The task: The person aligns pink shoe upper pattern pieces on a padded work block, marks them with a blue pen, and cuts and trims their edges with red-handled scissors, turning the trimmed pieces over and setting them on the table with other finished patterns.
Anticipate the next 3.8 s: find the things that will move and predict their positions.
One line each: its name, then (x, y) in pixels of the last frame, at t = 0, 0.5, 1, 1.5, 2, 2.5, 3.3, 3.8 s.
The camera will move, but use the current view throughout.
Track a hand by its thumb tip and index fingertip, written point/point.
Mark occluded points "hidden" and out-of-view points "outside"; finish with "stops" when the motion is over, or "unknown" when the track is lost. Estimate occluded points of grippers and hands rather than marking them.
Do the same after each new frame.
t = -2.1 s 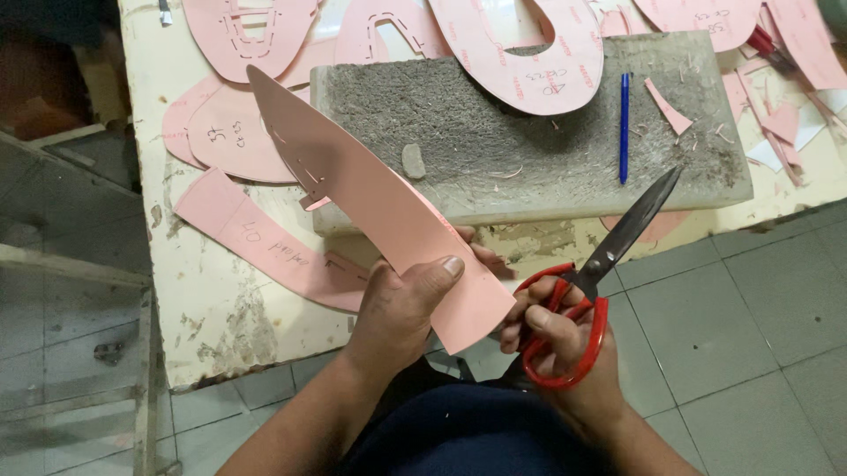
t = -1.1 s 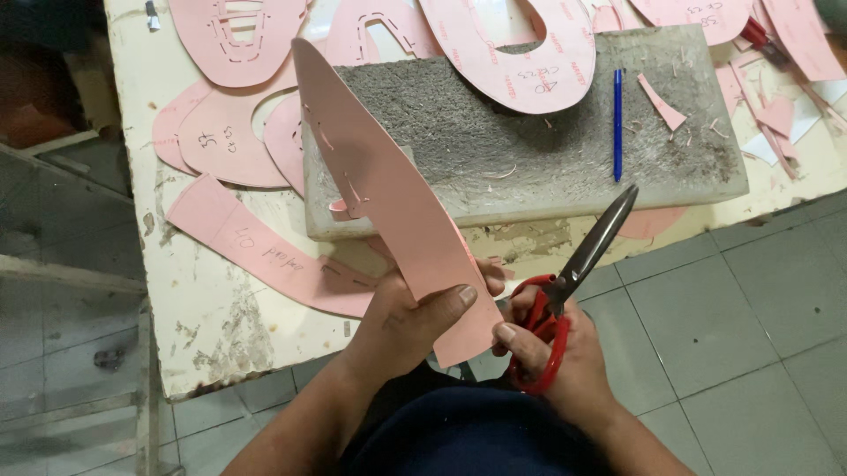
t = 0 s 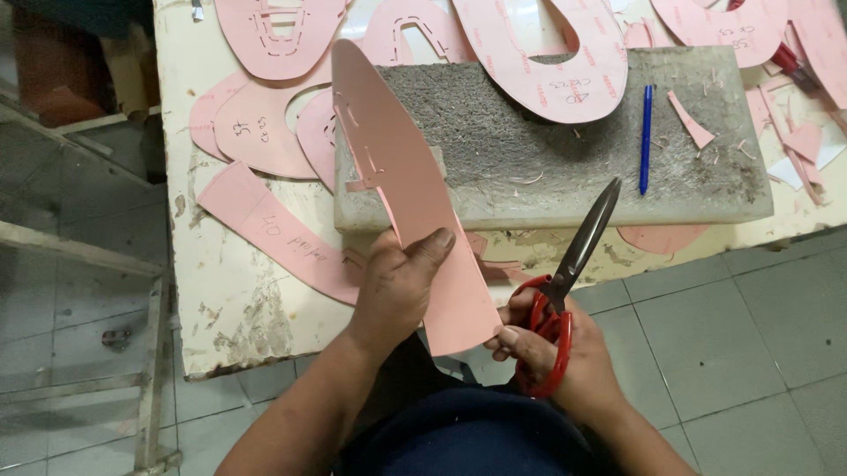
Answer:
pink U-shaped shoe upper pattern with crossbar: (412, 192) (381, 194) (398, 211) (420, 219) (447, 224) (460, 229) (460, 232) (454, 226)
red-handled scissors: (559, 287) (543, 214) (510, 185) stops
blue pen: (646, 139) (646, 139) (646, 139) (665, 104) (621, 269) (619, 267) (607, 260) (604, 262)
left hand: (447, 233)/(458, 245) (418, 232)/(434, 241) (442, 270)/(450, 276) (453, 286)/(462, 286) (477, 297)/(494, 297) (483, 300)/(497, 303) (483, 302)/(498, 297) (478, 297)/(496, 287)
right hand: (510, 331)/(513, 306) (555, 251)/(583, 225) (557, 205)/(563, 177) (653, 166)/(659, 149) (542, 292)/(540, 270) (538, 289)/(529, 271) (530, 287)/(520, 272) (525, 287)/(514, 270)

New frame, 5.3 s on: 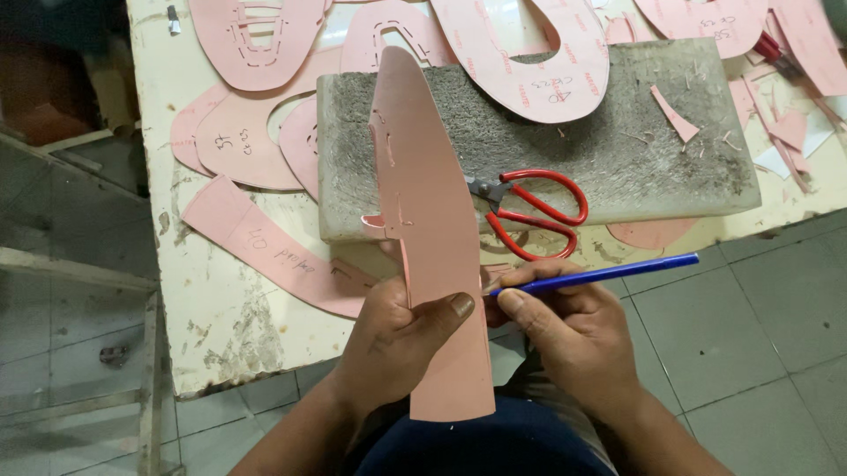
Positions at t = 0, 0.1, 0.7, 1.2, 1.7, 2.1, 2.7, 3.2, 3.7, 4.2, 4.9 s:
blue pen: (593, 275) (593, 277) (597, 272) (589, 282) (588, 291) (592, 290) (607, 284) (611, 295) (609, 297) (602, 299) (594, 305)

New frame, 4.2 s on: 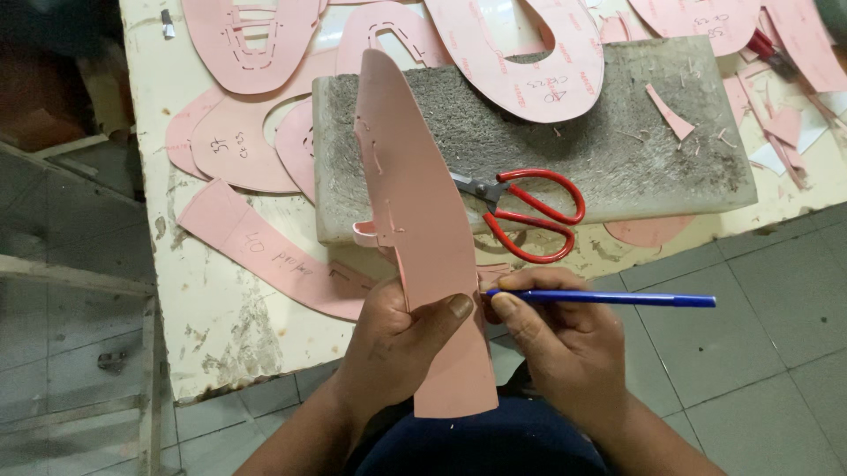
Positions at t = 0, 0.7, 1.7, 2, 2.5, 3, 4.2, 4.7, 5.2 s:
pink U-shaped shoe upper pattern with crossbar: (431, 227) (422, 217) (409, 216) (416, 225) (374, 219) (362, 218) (342, 211) (374, 210) (345, 195)
blue pen: (600, 297) (591, 303) (597, 322) (599, 317) (589, 337) (587, 341) (582, 368) (576, 382) (579, 379)
left hand: (463, 299)/(471, 303) (452, 288)/(461, 284) (452, 283)/(459, 285) (455, 288)/(463, 288) (428, 271)/(436, 277) (416, 265)/(428, 275) (398, 254)/(409, 251) (420, 262)/(431, 266) (399, 245)/(409, 248)
right hand: (509, 309)/(509, 287) (504, 318)/(504, 298) (505, 323)/(507, 298) (507, 319)/(508, 294) (501, 334)/(502, 310) (501, 342)/(500, 316) (499, 351)/(500, 328) (492, 351)/(496, 328) (501, 356)/(505, 340)

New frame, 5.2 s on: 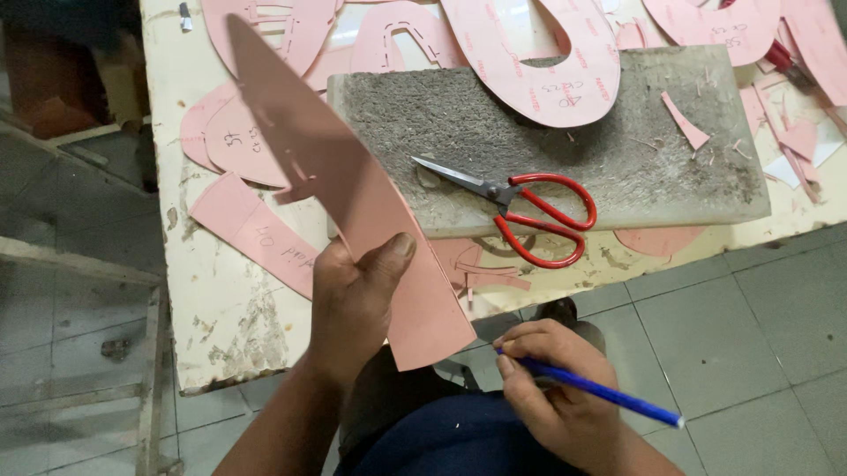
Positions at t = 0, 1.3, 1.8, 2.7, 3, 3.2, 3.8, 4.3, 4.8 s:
pink U-shaped shoe upper pattern with crossbar: (357, 193) (492, 273) (486, 285) (458, 263) (452, 269) (444, 266) (421, 209) (359, 170) (383, 140)
red-handled scissors: (500, 194) (500, 194) (500, 194) (500, 194) (500, 194) (500, 194) (501, 192) (530, 227) (500, 316)
blue pen: (589, 386) (640, 138) stops
left hand: (410, 245)/(419, 248) (495, 346)/(503, 341) (492, 348)/(511, 330) (470, 327)/(489, 323) (452, 313)/(474, 307) (414, 295)/(460, 291) (460, 318)/(467, 282) (420, 261)/(431, 236) (437, 246)/(443, 223)
right hand: (508, 360)/(513, 343) (516, 267)/(517, 206) (509, 264)/(509, 219) (502, 325)/(491, 325) (501, 314)/(494, 319) (496, 319)/(489, 307) (541, 229)/(547, 187) (539, 296)/(539, 259) (502, 381)/(487, 332)

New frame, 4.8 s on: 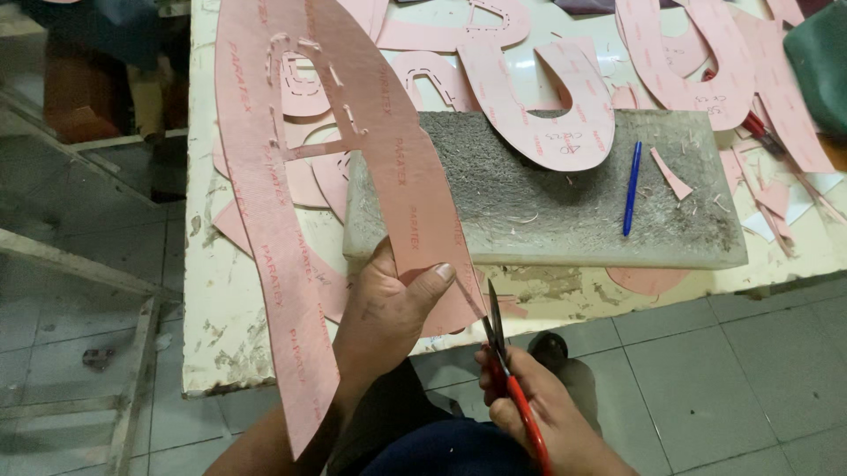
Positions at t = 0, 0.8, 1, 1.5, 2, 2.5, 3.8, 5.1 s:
pink U-shaped shoe upper pattern with crossbar: (405, 172) (398, 178) (395, 180) (397, 182) (397, 185) (415, 202) (401, 224) (432, 251)
red-handled scissors: (498, 344) (492, 334) (491, 331) (491, 332) (492, 340) (492, 341) (492, 343) (499, 323)
left hand: (446, 271)/(452, 250) (446, 270)/(453, 252) (443, 271)/(451, 252) (445, 277)/(449, 254) (436, 269)/(449, 254) (448, 285)/(468, 282) (430, 280)/(437, 262) (453, 301)/(462, 292)
right hand: (495, 408)/(483, 360) (488, 394)/(477, 361) (485, 393)/(478, 362) (490, 395)/(486, 372) (485, 396)/(485, 381) (478, 388)/(477, 369) (482, 400)/(485, 392) (488, 382)/(485, 369)

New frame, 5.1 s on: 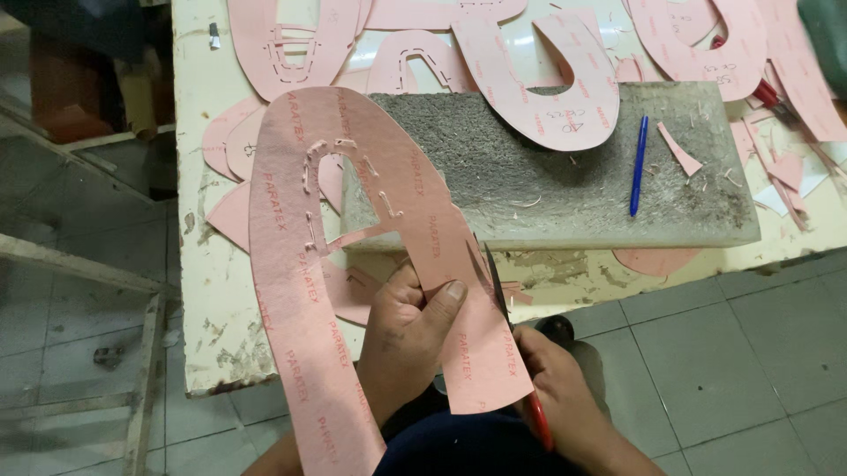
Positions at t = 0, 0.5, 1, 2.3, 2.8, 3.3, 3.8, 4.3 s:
pink U-shaped shoe upper pattern with crossbar: (433, 238) (426, 234) (434, 237) (432, 243) (430, 242) (443, 240) (534, 306) (482, 267)
red-handled scissors: (504, 309) (501, 305) (505, 305) (504, 316) (508, 319) (506, 311) (598, 253) (552, 317)
left hand: (456, 288)/(465, 279) (452, 284)/(460, 272) (457, 276)/(466, 273) (455, 284)/(464, 280) (453, 279)/(464, 271) (459, 282)/(468, 263) (453, 295)/(481, 264) (449, 256)/(422, 202)
right hand: (496, 370)/(492, 356) (492, 368)/(487, 349) (490, 370)/(486, 346) (496, 370)/(489, 350) (500, 362)/(500, 353) (490, 366)/(487, 344) (590, 337)/(561, 309) (500, 359)/(501, 334)

